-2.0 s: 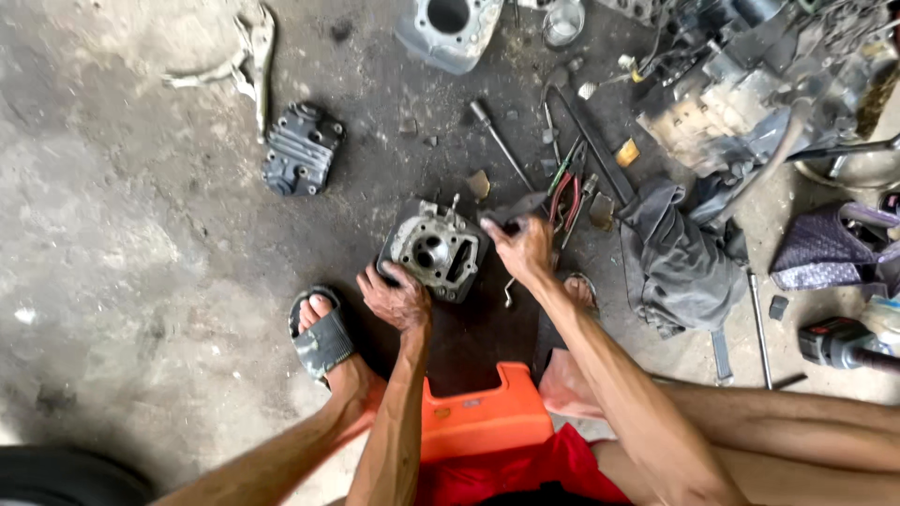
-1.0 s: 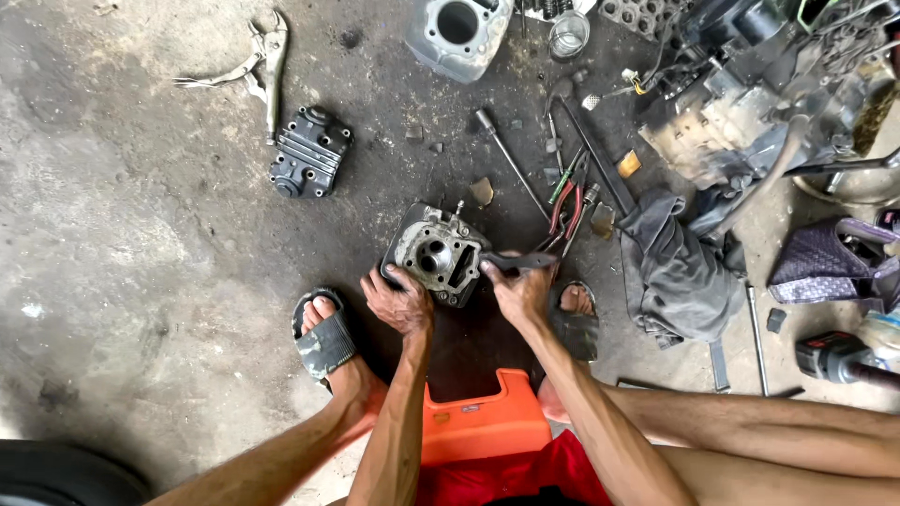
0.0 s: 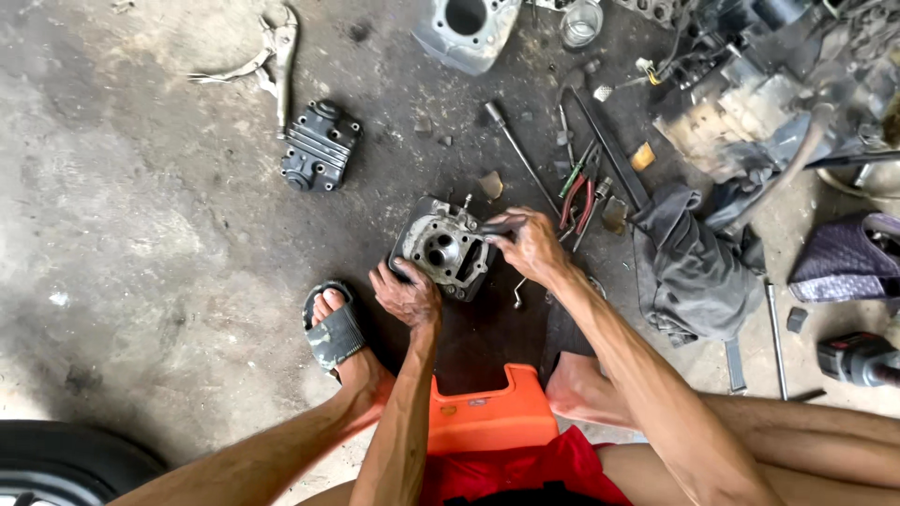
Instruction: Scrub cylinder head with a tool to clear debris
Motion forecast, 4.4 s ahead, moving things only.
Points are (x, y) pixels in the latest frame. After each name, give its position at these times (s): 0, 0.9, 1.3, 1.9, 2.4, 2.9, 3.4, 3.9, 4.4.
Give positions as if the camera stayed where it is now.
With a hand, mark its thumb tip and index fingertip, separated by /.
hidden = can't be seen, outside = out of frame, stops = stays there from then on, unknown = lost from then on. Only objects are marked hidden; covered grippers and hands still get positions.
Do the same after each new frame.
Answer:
dark flat-handled scraper brush: (499, 226) (493, 222) (497, 226) (496, 228) (504, 204) (499, 209) (487, 215) (485, 209) (484, 216)
right hand: (488, 239)/(485, 229) (482, 236)/(478, 226) (495, 241)/(490, 237) (490, 243)/(485, 232) (489, 212)/(487, 201) (468, 229)/(471, 216) (474, 221)/(472, 205) (469, 218)/(466, 203) (474, 228)/(469, 212)

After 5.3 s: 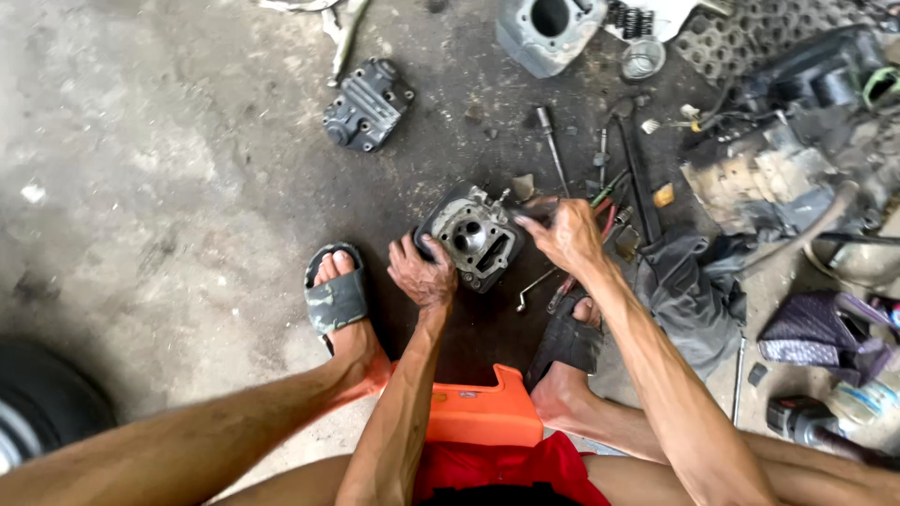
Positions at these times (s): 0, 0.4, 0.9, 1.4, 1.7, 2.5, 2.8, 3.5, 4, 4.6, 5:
dark flat-handled scraper brush: (534, 211) (535, 215) (534, 211) (539, 218) (541, 227) (539, 227) (526, 227) (557, 218) (581, 198) stops
green-handled craft knife: (607, 190) (607, 190) (607, 190) (607, 190) (607, 190) (607, 190) (607, 190) (607, 190) (596, 202) (581, 217) (535, 237)
right hand: (527, 225)/(530, 217) (522, 239)/(525, 230) (507, 217)/(506, 208) (532, 243)/(532, 232) (531, 240)/(527, 229) (524, 238)/(523, 227) (511, 235)/(506, 228) (520, 233)/(530, 244) (619, 205)/(608, 188) (558, 225)/(560, 218) (518, 237)/(518, 230)

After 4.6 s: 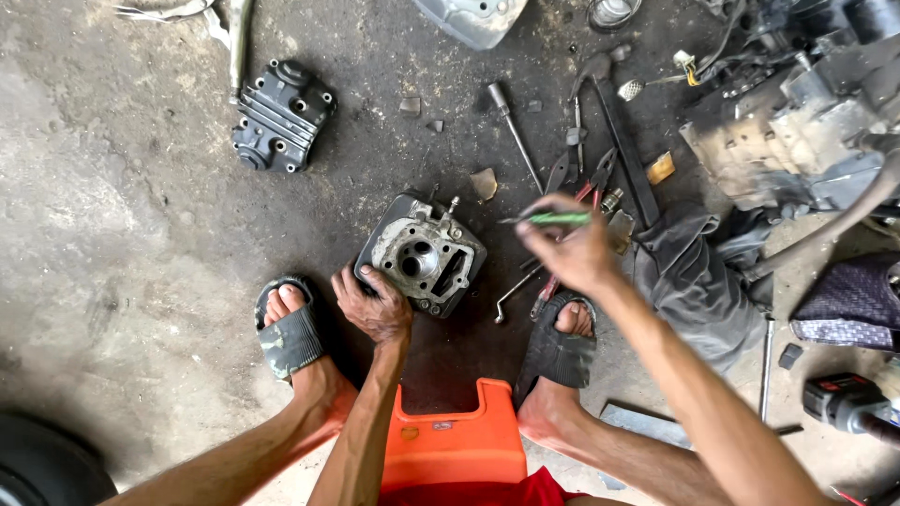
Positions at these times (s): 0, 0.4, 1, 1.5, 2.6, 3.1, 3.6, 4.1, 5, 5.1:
green-handled craft knife: (548, 218) (497, 246) (478, 280) (486, 265) (480, 247) (483, 249) (488, 246) (487, 233) stops
right hand: (519, 234)/(519, 225) (473, 252)/(470, 246) (459, 264)/(458, 263) (465, 254)/(465, 255) (452, 245)/(461, 248) (458, 249)/(466, 253) (463, 250)/(470, 251) (464, 235)/(467, 237) (449, 244)/(454, 242) (452, 248)/(458, 242)

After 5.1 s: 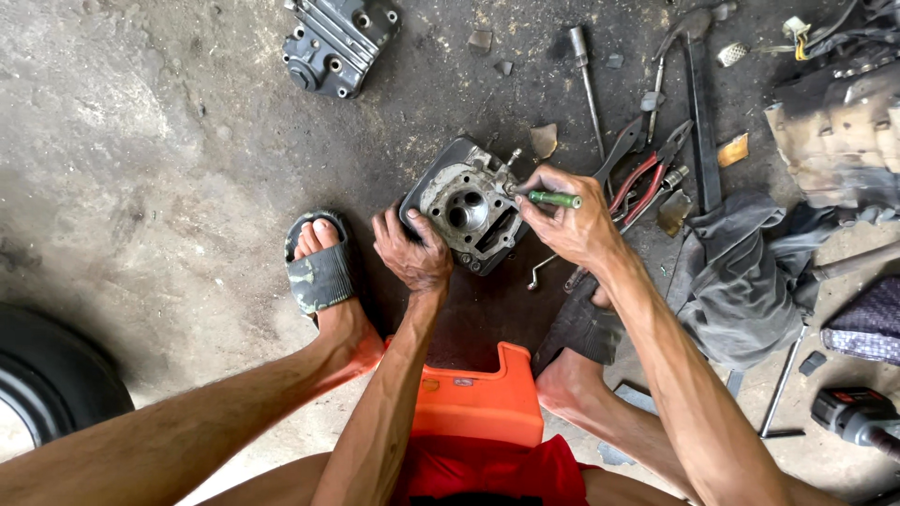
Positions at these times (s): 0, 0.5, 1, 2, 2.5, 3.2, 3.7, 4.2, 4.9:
green-handled craft knife: (547, 197) (546, 208) (551, 207) (546, 205) (532, 186) (535, 175) (534, 179) (536, 175) (536, 168)
right hand: (512, 205)/(518, 199) (515, 206)/(522, 206) (522, 206)/(529, 209) (515, 204)/(520, 204) (504, 187)/(504, 186) (501, 176)/(504, 176) stops

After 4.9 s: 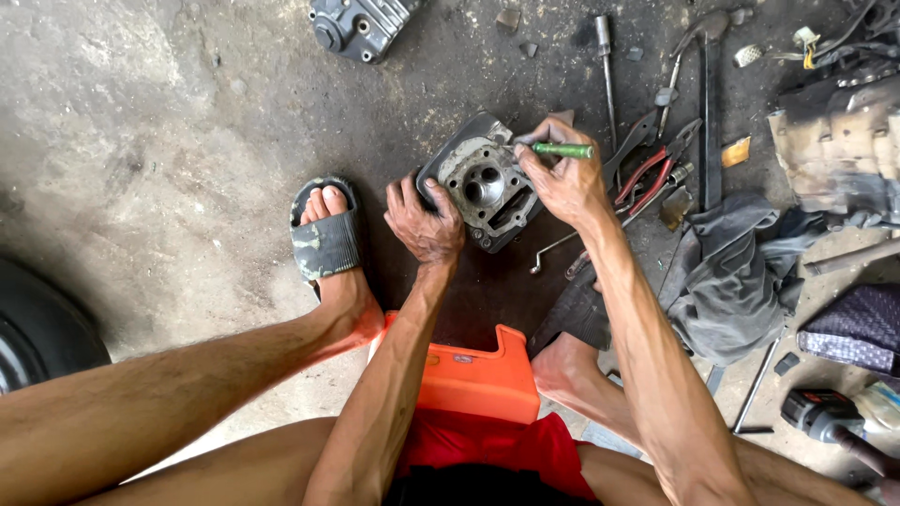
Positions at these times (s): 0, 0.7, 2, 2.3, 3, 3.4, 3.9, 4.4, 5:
green-handled craft knife: (554, 149) (556, 144) (574, 165) (573, 174) (576, 181) (570, 163) (548, 216) (566, 182) (565, 196)
right hand: (515, 154)/(519, 156) (526, 153)/(527, 154) (539, 170)/(543, 167) (539, 177)/(541, 175) (539, 186)/(542, 184) (540, 170)/(545, 168) (530, 198)/(535, 198) (531, 187)/(533, 184) (537, 196)/(535, 193)

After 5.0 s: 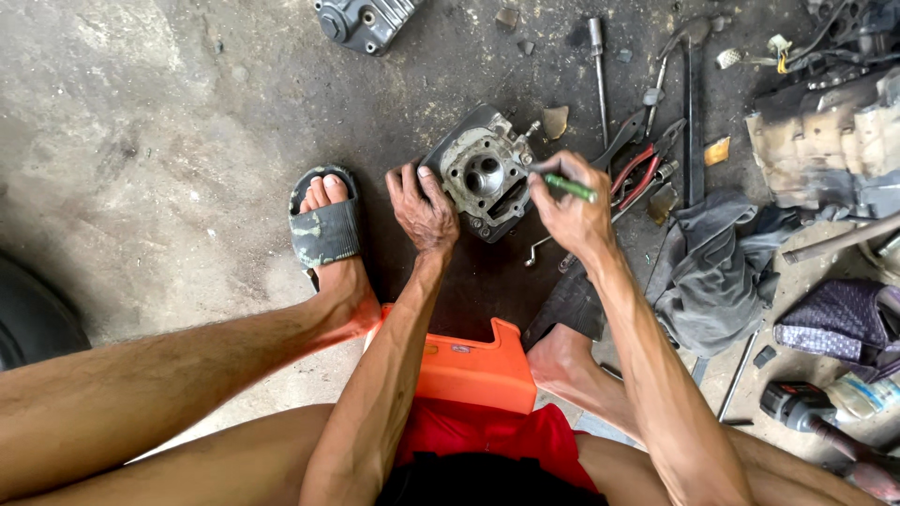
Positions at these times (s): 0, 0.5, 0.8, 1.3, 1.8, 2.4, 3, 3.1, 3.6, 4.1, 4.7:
dark flat-handled scraper brush: (620, 142) (620, 142) (620, 142) (620, 142) (620, 142) (620, 142) (620, 142) (620, 142) (620, 142) (620, 142) (619, 162)
green-handled craft knife: (561, 183) (510, 243) (520, 243) (531, 123) (531, 121) (526, 108) (548, 125) (553, 133) (567, 123) (652, 219) (687, 238)
left hand: (422, 170)/(423, 163) (423, 162)/(426, 156) (408, 168)/(425, 157) (423, 148)/(424, 160) stops
right hand: (533, 182)/(532, 179) (495, 234)/(501, 231) (505, 243)/(510, 238) (503, 127)/(504, 126) (502, 132)/(504, 132) (502, 123)/(508, 123) (522, 134)/(522, 134) (527, 136)/(526, 136) (534, 140)/(535, 131) (656, 225)/(665, 207) (597, 164)/(607, 166)

